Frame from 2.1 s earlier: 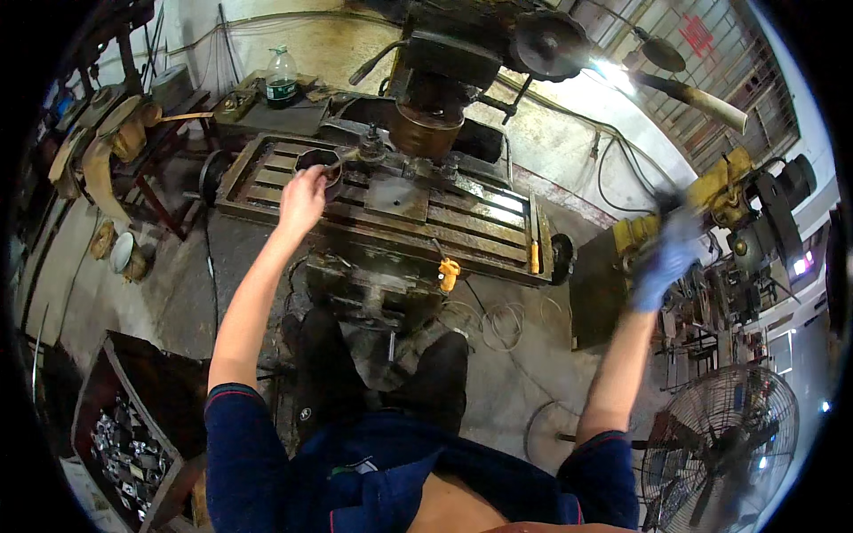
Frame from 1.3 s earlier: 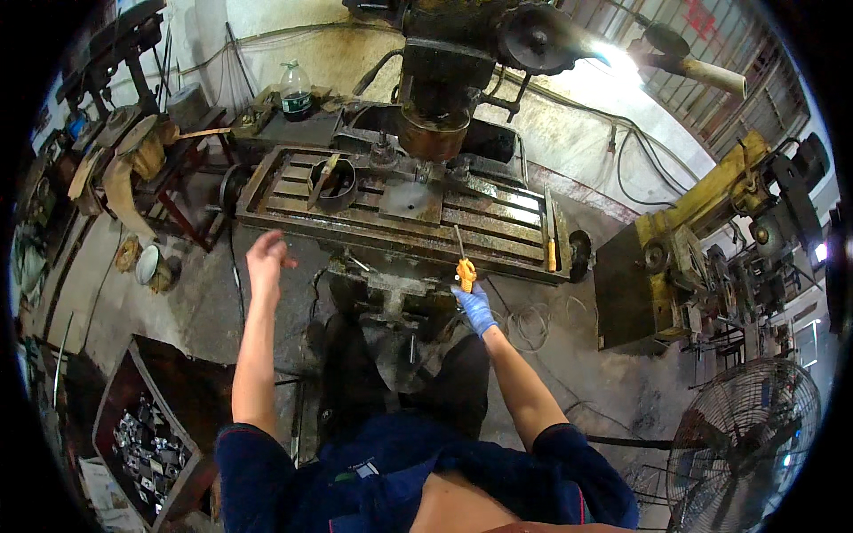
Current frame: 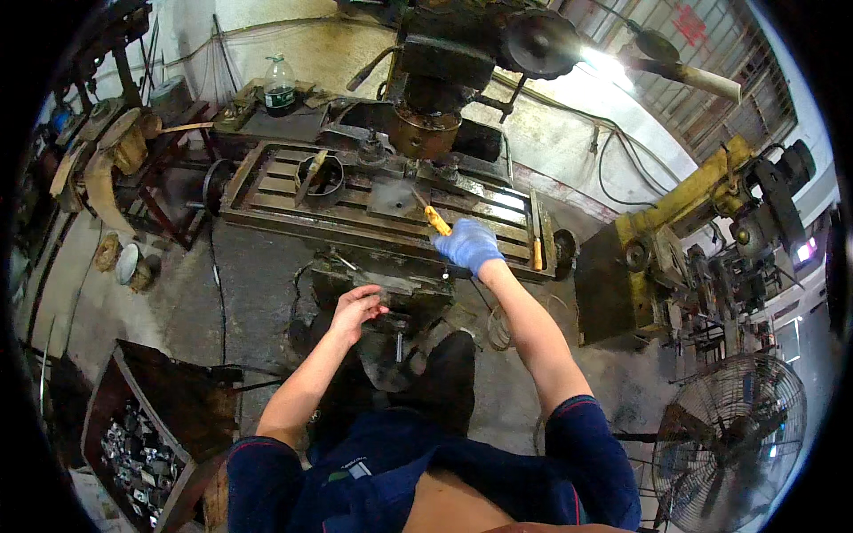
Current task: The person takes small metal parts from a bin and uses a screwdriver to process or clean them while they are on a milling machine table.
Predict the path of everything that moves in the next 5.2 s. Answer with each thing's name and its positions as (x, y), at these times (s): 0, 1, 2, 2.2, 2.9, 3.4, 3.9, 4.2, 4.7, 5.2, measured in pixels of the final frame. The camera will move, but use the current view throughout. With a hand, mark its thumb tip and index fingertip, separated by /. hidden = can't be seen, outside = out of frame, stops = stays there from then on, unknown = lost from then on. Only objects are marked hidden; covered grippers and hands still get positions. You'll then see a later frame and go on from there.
yellow air blow gun with metal nozzle: (435, 217) (411, 327) (420, 325) (421, 325) (420, 323) (400, 331) (440, 292) (463, 265) (452, 269) (453, 271)
small metal block: (377, 298) (356, 282) hidden hidden hidden hidden hidden hidden hidden hidden
small metal block: hidden hidden hidden hidden hidden (103, 316) (367, 244) (380, 232) (404, 171) (407, 179)
left hand: (377, 298)/(380, 289) (359, 271)/(366, 269) (135, 409)/(132, 406) (136, 404)/(130, 393) (137, 413)/(134, 399) (112, 331)/(96, 308) (359, 237)/(367, 231) (380, 227)/(387, 225) (396, 190)/(403, 175) (404, 191)/(406, 177)
right hand: (435, 238)/(458, 241) (428, 345)/(437, 335) (429, 342)/(444, 336) (430, 343)/(441, 337) (429, 339)/(442, 334) (408, 348)/(412, 332) (439, 315)/(454, 313) (461, 290)/(469, 289) (447, 270)/(453, 273) (490, 315)/(489, 314)

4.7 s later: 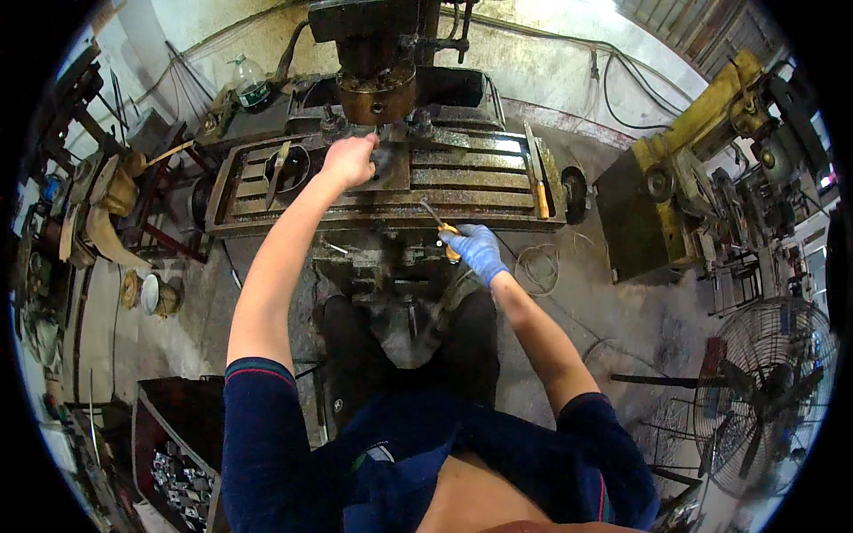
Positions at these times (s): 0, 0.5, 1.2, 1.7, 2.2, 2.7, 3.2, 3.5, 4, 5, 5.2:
long machine feed lever: outside outside outside outside (610, 46) (608, 48) (591, 66) (592, 69) (592, 76) (587, 95) (592, 91)
small metal block: (373, 140) (380, 147) (378, 137) (382, 136) (380, 139) (382, 140) (384, 139) (379, 141) (359, 154) (146, 430) hidden
left hand: (368, 163)/(373, 145) (380, 160)/(379, 145) (380, 148)/(377, 143) (378, 147)/(367, 140) (380, 146)/(372, 139) (379, 146)/(369, 140) (381, 147)/(368, 147) (380, 146)/(366, 148) (360, 170)/(362, 156) (149, 431)/(144, 424) (171, 429)/(163, 427)
right hand: (444, 234)/(454, 234) (497, 276)/(498, 274) (529, 275)/(524, 275) unknown

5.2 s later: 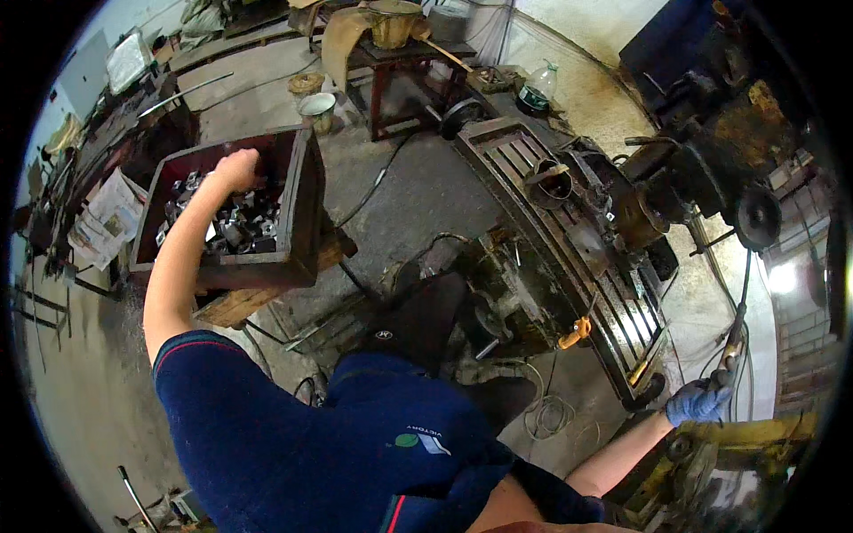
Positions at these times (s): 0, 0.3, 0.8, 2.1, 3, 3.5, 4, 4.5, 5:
yellow air blow gun with metal nozzle: (578, 330) (578, 330) (578, 330) (569, 331) (608, 278) (592, 331) (600, 326) (582, 330) (582, 330)
long machine feed lever: (734, 340) (739, 341) (757, 329) (812, 308) stops
small metal block: hidden hidden hidden (528, 220) (539, 253) (567, 266) (597, 238) (606, 237) (605, 234)
left hand: (257, 179)/(253, 169) (271, 179)/(271, 176) (257, 172)/(251, 170) (527, 209)/(533, 206) (542, 247)/(544, 248) (579, 257)/(570, 262) (589, 246)/(596, 237) (598, 243)/(601, 238) (599, 237)/(596, 226)
right hand: (725, 386)/(721, 372) (731, 385)/(732, 369) (754, 395)/(745, 374) (560, 340)/(559, 337) (600, 290)/(608, 304) (582, 349)/(588, 357) (585, 328)/(589, 330) (589, 378)/(591, 382) (779, 393)/(788, 376)

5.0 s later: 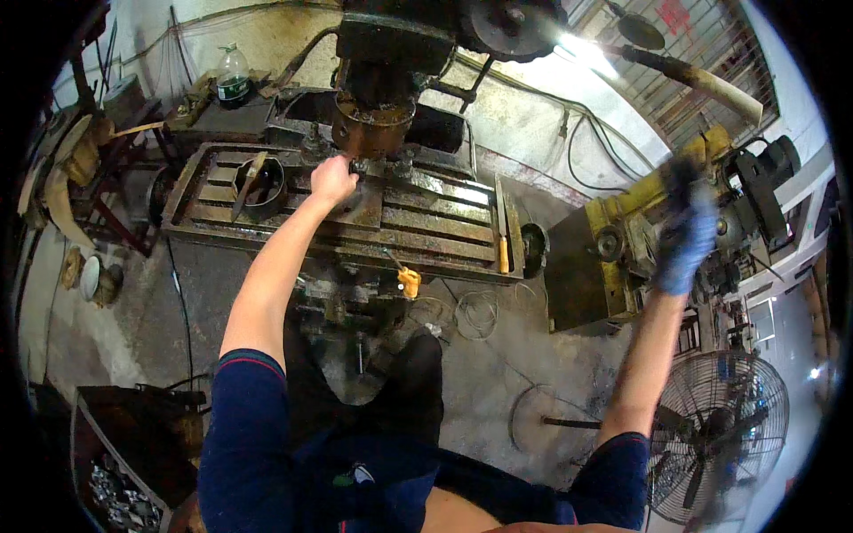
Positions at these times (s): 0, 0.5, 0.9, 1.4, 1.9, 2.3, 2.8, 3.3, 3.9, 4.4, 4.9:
wooden-handled oil brush: (249, 183) (249, 183) (249, 183) (249, 183) (249, 183) (246, 173) (335, 164) (346, 171) (347, 186) stops
long machine feed lever: (697, 80) (625, 147) (619, 152) (608, 160) (610, 156) (620, 154) (614, 160) (603, 167) (584, 170) (583, 173) (604, 170)
left hand: (354, 177)/(343, 168) (358, 176)/(344, 171) (355, 175)/(345, 168) (353, 176)/(348, 165) (249, 200)/(242, 167) (235, 193)/(233, 177) (321, 168)/(319, 168) (333, 177)/(331, 174) (327, 195)/(326, 190) stops
right hand: (694, 192)/(691, 162) (708, 238)/(686, 195) (687, 229)/(653, 203) (666, 236)/(638, 222) (671, 239)/(640, 222) (677, 228)/(649, 208) (671, 235)/(640, 220) (660, 244)/(624, 234) (636, 253)/(598, 252) (628, 250)/(594, 252) (658, 246)/(617, 232)

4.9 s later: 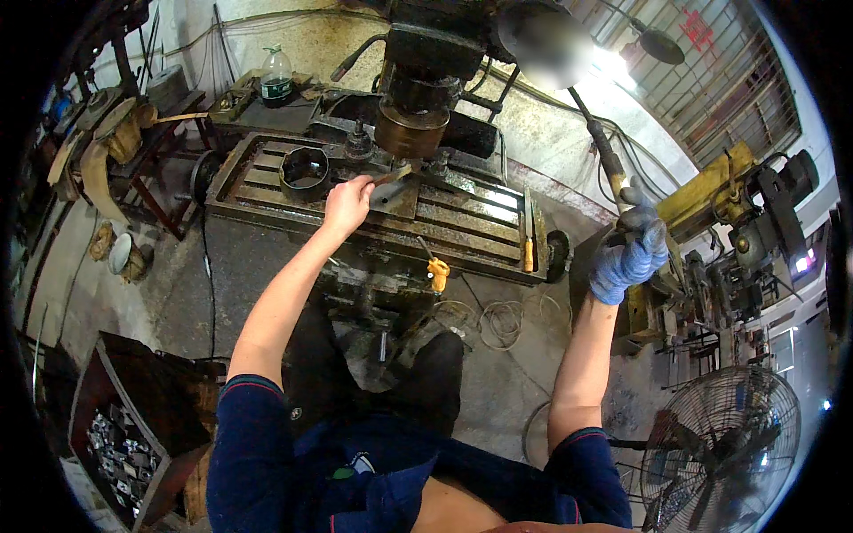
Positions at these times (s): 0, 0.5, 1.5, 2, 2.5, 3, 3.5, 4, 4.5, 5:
yellow air blow gun with metal nozzle: (439, 272) (439, 272) (439, 272) (446, 268) (430, 240) (392, 253) (375, 318) (382, 322) (373, 353) (380, 345)
wooden-handled oil brush: (389, 176) (391, 171) (296, 153) (296, 168) stops
long machine feed lever: (609, 160) (635, 144) (693, 69) stops
small metal block: hidden hidden hidden hidden hidden hidden (314, 287) (325, 285) (272, 327) (108, 419)
left hand: (372, 185)/(371, 181) (376, 183)/(375, 175) (289, 173)/(285, 161) (272, 191)/(265, 176) (240, 285)/(240, 270) (285, 281)/(287, 269) (314, 269)/(319, 258) (323, 264)/(330, 258) (268, 315)/(274, 302) (113, 428)/(101, 410)
right hand: (661, 230)/(626, 219) (701, 194)/(667, 181) (528, 267)/(526, 266) (427, 282)/(431, 278) (428, 264)/(446, 267) (401, 281)/(412, 281) (381, 349)/(395, 338) (388, 342)/(402, 337) (380, 375)/(391, 363) (386, 365)/(397, 354)

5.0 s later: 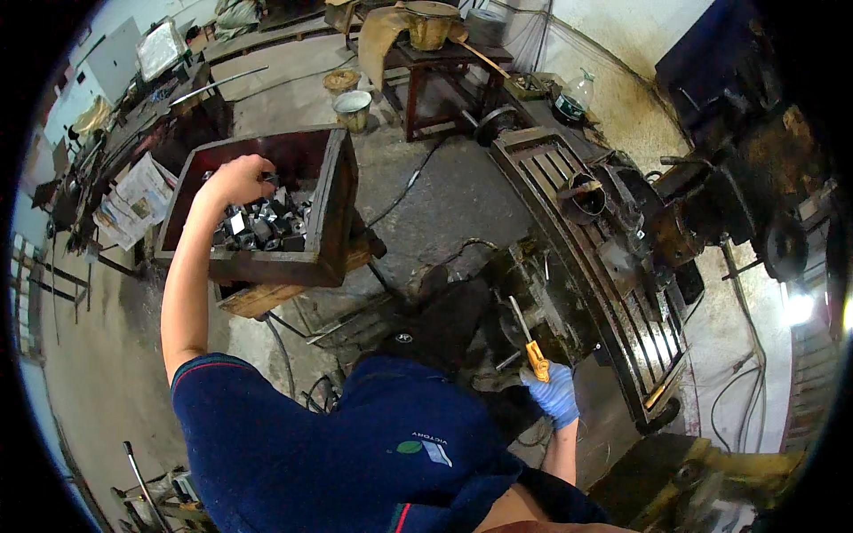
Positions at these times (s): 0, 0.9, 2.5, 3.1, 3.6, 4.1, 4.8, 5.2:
yellow air blow gun with metal nozzle: (536, 357) (540, 366) (567, 358) (602, 351) stops
small metal block: hidden hidden (509, 281) (528, 277) (598, 264) (632, 255) stops
left hand: (266, 186)/(271, 166) (270, 195)/(267, 185) (516, 272)/(519, 274) (535, 267)/(531, 269) (599, 272)/(591, 267) (626, 261)/(628, 256) (628, 254)/(628, 243) (628, 256)/(624, 246)
right hand: (522, 374)/(532, 375) (524, 382)/(532, 374) (551, 376)/(559, 378) (589, 348)/(591, 352) (590, 386)/(589, 390) (567, 463)/(560, 463) unknown

